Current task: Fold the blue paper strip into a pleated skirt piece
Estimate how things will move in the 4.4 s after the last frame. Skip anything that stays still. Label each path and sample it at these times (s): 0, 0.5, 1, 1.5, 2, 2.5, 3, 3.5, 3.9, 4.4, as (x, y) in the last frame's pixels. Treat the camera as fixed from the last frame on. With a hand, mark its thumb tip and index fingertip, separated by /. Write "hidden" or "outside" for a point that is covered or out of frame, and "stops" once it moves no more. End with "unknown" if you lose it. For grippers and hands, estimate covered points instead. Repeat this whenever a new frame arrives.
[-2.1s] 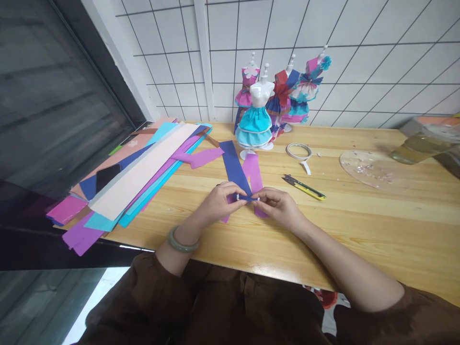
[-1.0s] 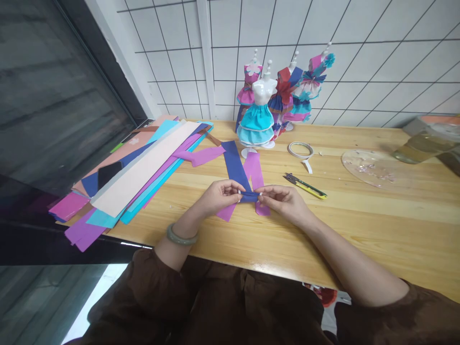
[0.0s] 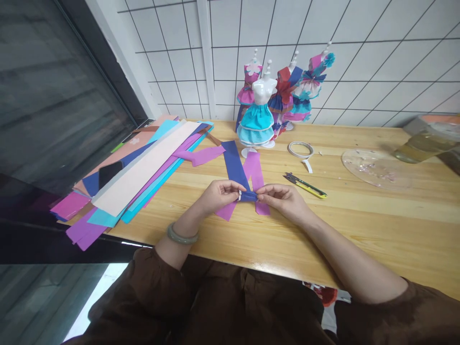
left hand: (242, 196)/(247, 192) (245, 196)/(247, 192) (242, 195)/(247, 179) (247, 205)/(251, 184) (247, 198)/(250, 191) (244, 196)/(246, 196) (245, 197)/(248, 198) (244, 195)/(247, 192) (242, 194)/(248, 194) (247, 201)/(245, 192)

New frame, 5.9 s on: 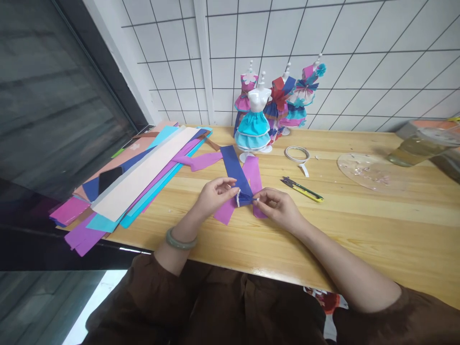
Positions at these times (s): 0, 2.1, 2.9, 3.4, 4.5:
dark blue paper strip: (236, 176) (236, 164) (234, 163) (237, 163) (246, 165)
left hand: (240, 193)/(239, 183) (227, 184)/(223, 182) (224, 182)/(221, 181) (230, 186)/(227, 183) (256, 195)/(253, 196)

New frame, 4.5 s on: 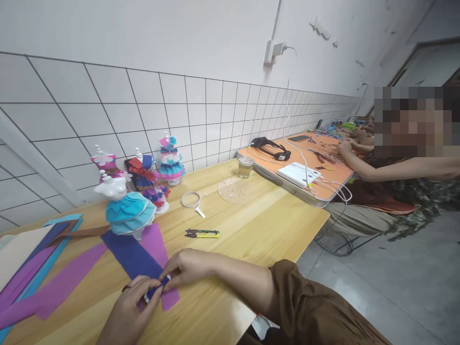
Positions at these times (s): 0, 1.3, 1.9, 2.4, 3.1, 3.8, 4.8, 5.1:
dark blue paper strip: (137, 259) (134, 265) (133, 270) (132, 272) (131, 271) (129, 268) stops
left hand: (161, 288)/(160, 289) (157, 289)/(157, 287) (151, 288)/(154, 275) (150, 290)/(154, 277) (148, 290)/(155, 280) (151, 286)/(155, 276) (152, 286)/(157, 278) (152, 286)/(155, 281)
right hand: (164, 295)/(159, 285) (167, 279)/(166, 278) (171, 277)/(167, 271) (170, 276)/(167, 272) (169, 274)/(166, 274) (161, 273)/(162, 268) (163, 280)/(157, 284) (162, 279)/(155, 277)

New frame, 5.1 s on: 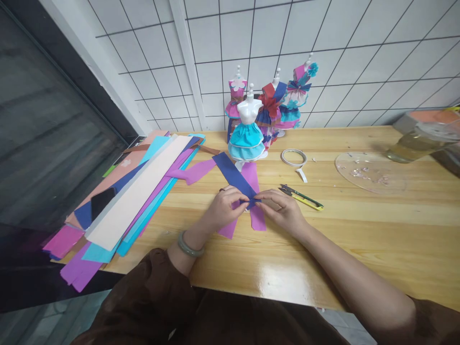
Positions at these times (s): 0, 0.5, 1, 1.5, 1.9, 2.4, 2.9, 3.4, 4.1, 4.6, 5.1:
left hand: (249, 204)/(251, 203) (249, 206)/(251, 199) (247, 202)/(249, 200) (249, 208)/(248, 198) (248, 205)/(246, 197) (244, 196)/(245, 189) (251, 208)/(250, 206) (248, 205)/(247, 206) (247, 204)/(248, 201) (245, 204)/(252, 197) (249, 208)/(253, 194)

